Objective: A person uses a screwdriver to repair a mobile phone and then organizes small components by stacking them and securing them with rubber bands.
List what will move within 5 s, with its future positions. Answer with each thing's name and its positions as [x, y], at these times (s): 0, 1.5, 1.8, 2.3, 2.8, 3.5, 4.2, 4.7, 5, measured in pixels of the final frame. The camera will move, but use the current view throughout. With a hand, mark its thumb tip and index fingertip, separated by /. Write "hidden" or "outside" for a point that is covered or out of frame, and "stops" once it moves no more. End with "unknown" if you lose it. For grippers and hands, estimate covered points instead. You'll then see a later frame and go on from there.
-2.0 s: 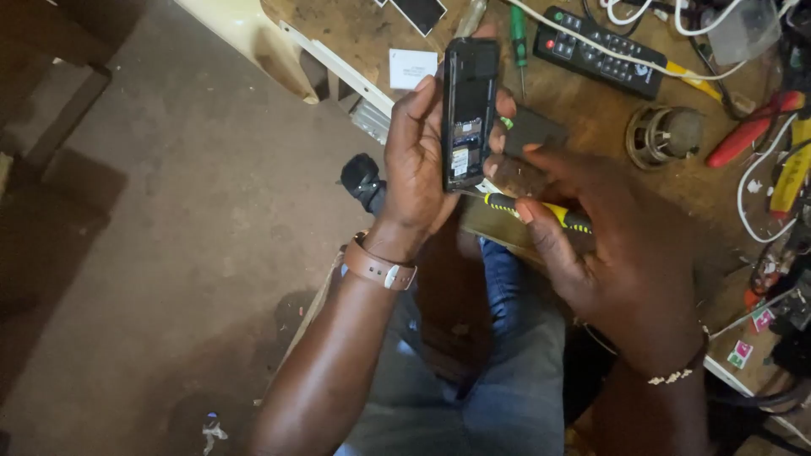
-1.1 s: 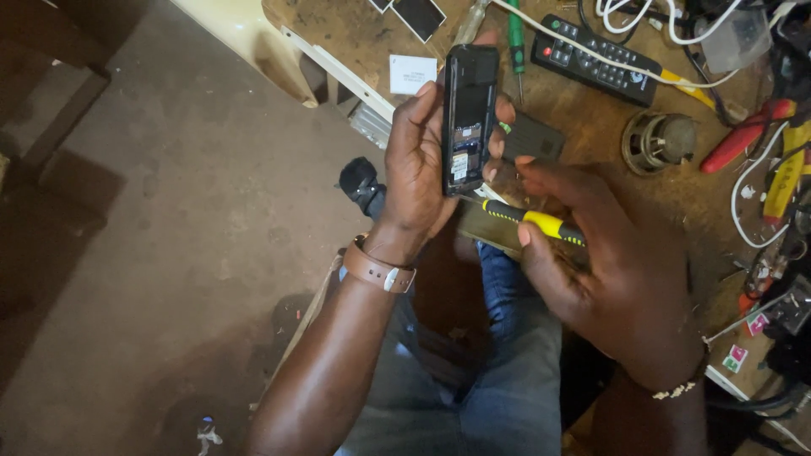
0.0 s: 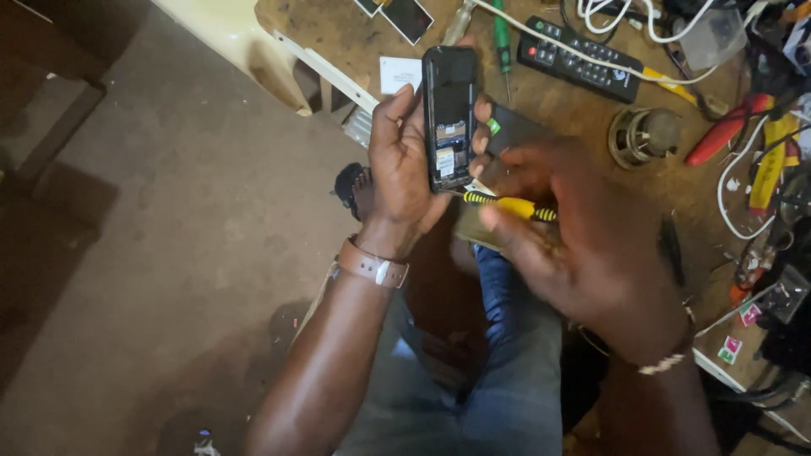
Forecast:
black mobile phone with open back: [450, 118] [450, 120] [445, 118] [446, 118] [447, 117] [448, 118] [448, 120] [439, 106] [428, 95]
yellow and black screwdriver: [513, 206] [506, 211] [497, 216] [509, 212] [503, 211] [513, 216] [514, 217] [645, 194] [614, 192]
left hand: [405, 90]/[468, 50] [405, 93]/[470, 61] [398, 92]/[465, 53] [397, 94]/[467, 60] [400, 96]/[470, 64] [400, 93]/[471, 89] [410, 97]/[475, 56] [407, 84]/[453, 44] [388, 76]/[448, 47]
right hand: [486, 215]/[514, 153] [481, 196]/[487, 174] [486, 226]/[478, 170] [467, 203]/[488, 145] [486, 214]/[493, 165] [467, 205]/[502, 192] [503, 222]/[502, 180] [637, 202]/[642, 181] [637, 185]/[615, 178]

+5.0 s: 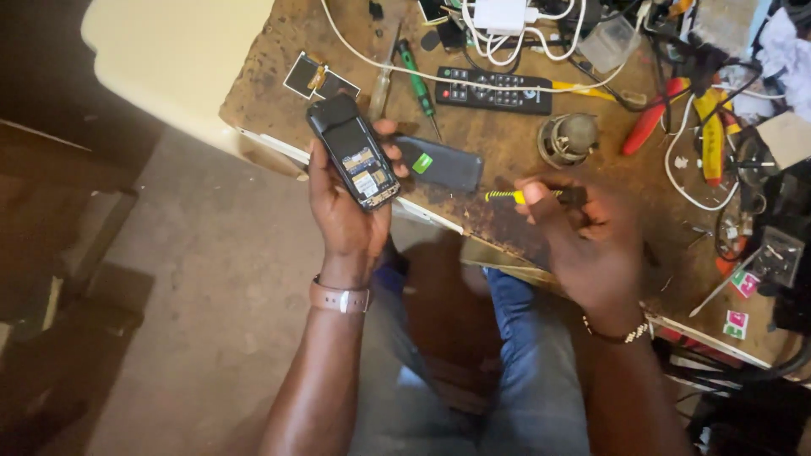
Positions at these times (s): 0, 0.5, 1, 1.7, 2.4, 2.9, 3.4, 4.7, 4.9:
black mobile phone with open back: [354, 151] [355, 152] [362, 153] [373, 147] [409, 160] [409, 159] [411, 160] stops
yellow and black screwdriver: [522, 196] [508, 191] [519, 195] [572, 203] [520, 235] [519, 233] [520, 242] [508, 243] [501, 244]
left hand: [316, 144]/[360, 112] [321, 150]/[374, 128] [330, 151]/[384, 132] [342, 142]/[399, 122] [374, 144]/[452, 168] [371, 146]/[444, 149] [367, 144]/[442, 144] [358, 144]/[435, 135] [359, 143]/[433, 139]
right hand: [535, 186]/[524, 184] [507, 185]/[502, 185] [525, 190]/[518, 184] [592, 193]/[581, 192] [539, 232]/[523, 226] [534, 233]/[524, 229] [534, 242]/[525, 238] [511, 245]/[507, 234] [499, 247]/[495, 237]

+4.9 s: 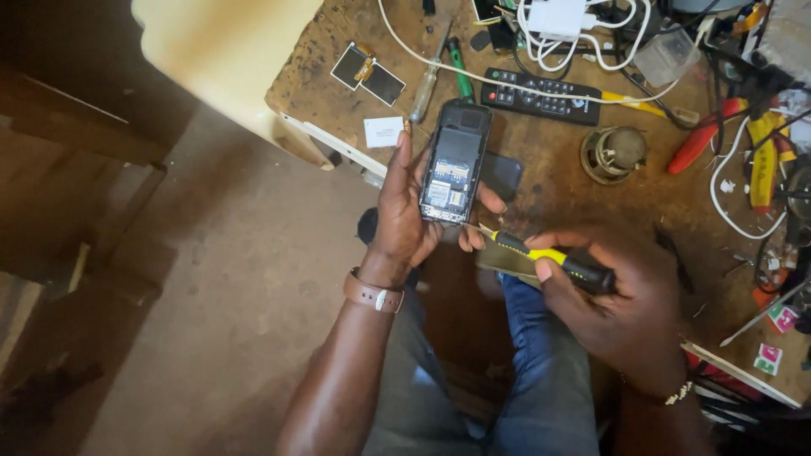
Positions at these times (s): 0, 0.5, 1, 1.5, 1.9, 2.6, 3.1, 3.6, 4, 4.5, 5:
black mobile phone with open back: [455, 162] [454, 149] [448, 142] [446, 142] [444, 148] [445, 143] [444, 143] [446, 141] [450, 143] stops
yellow and black screwdriver: [541, 253] [521, 226] [521, 220] [521, 219] [514, 222] [517, 213] stops
left hand: [402, 138]/[476, 140] [423, 141]/[486, 147] [417, 141]/[483, 139] [416, 140]/[481, 137] [411, 142]/[472, 137] [410, 140]/[476, 137] [413, 140]/[478, 140] [413, 139]/[480, 139] [414, 141]/[481, 141] [421, 142]/[483, 147] [420, 140]/[482, 143]
right hand: [539, 257]/[535, 246] [503, 236]/[521, 214] [518, 233]/[503, 198] [491, 232]/[507, 179] [490, 227]/[494, 198] [495, 230]/[503, 168] [493, 234]/[500, 165] [488, 204]/[509, 147] [465, 223]/[495, 149] [475, 231]/[488, 153] [495, 220]/[507, 161]

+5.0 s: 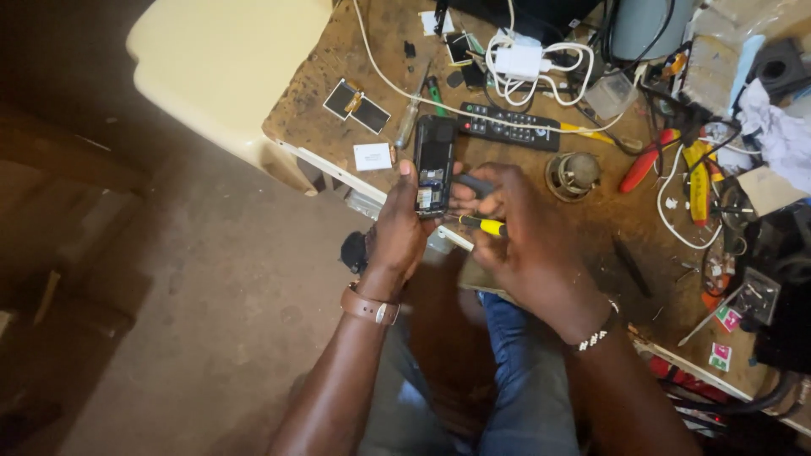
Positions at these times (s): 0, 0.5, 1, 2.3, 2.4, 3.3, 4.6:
yellow and black screwdriver: [492, 227] [500, 223] [483, 230] [510, 256] [503, 251] [479, 235] [492, 232]
left hand: [404, 163]/[458, 166] [408, 169]/[458, 167] [407, 165]/[454, 165] [408, 163]/[458, 185] [409, 163]/[457, 180] [414, 168]/[459, 195] [418, 168]/[457, 187]
right hand: [471, 231]/[480, 180] [475, 204]/[488, 188] [480, 243]/[471, 177] [516, 264]/[505, 242] [506, 262]/[498, 238] [476, 250]/[459, 198] [495, 246]/[481, 208]

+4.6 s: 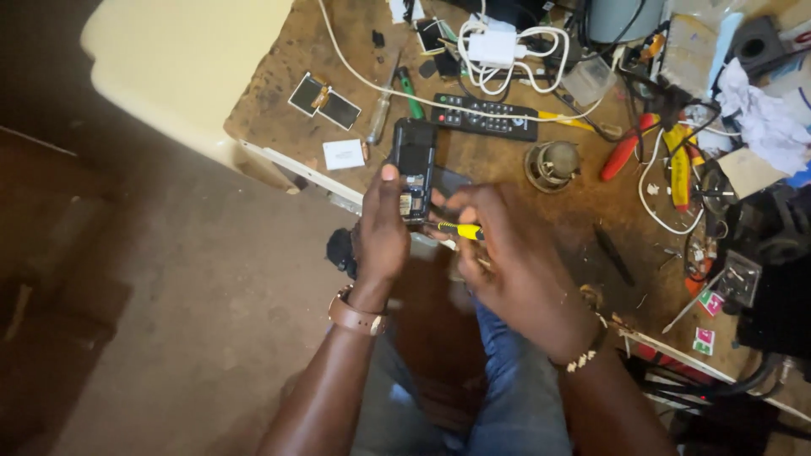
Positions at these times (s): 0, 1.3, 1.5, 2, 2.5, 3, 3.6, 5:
black mobile phone with open back: [413, 171] [328, 149] [379, 160] [429, 177] [428, 178] [397, 164] outside outside
yellow and black screwdriver: [468, 232] [517, 197] stops
green SIM card: hidden [417, 177] hidden hidden hidden [463, 183] outside outside
dark phone back cover: [447, 185] [417, 176] [427, 185] [464, 193] [461, 198] [439, 200] stops
left hand: [386, 168]/[430, 185] [290, 166]/[350, 151] [331, 169]/[382, 137] [380, 178]/[431, 148] [371, 177]/[437, 149] [342, 170]/[408, 152] outside/[541, 435] outside
right hand: [468, 248]/[451, 209] [439, 183]/[429, 176] [431, 194]/[431, 175] [444, 191]/[461, 178] [443, 199]/[447, 178] [468, 191]/[472, 171] outside outside

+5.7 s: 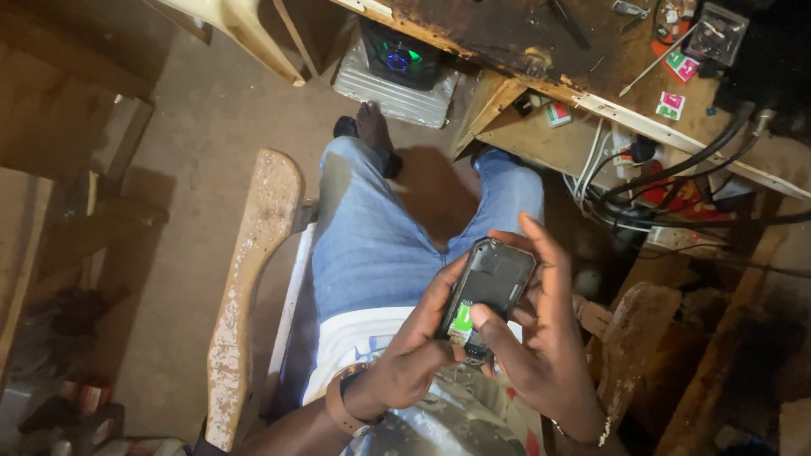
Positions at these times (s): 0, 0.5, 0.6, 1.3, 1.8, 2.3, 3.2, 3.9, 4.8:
black mobile phone with open back: [487, 300] [482, 295] [485, 297] [472, 294] [478, 295] [475, 296] [476, 297] [470, 293] outside
green SIM card: [463, 318] [457, 322] [458, 324] [458, 322] [459, 322] [459, 319] [464, 307] [455, 304] outside
left hand: [463, 355]/[478, 255] [464, 324]/[473, 245] [463, 326]/[474, 249] [434, 325]/[461, 251] [435, 328]/[473, 254] [428, 319]/[462, 255] [440, 340]/[454, 263] [464, 321]/[466, 248] outside
right hand: [480, 309]/[524, 220] [476, 308]/[516, 223] [480, 314]/[519, 224] [468, 319]/[531, 228] [468, 317]/[538, 224] [458, 339]/[517, 229] [465, 314]/[506, 228] [509, 295]/[507, 224] [523, 96]/[522, 59]

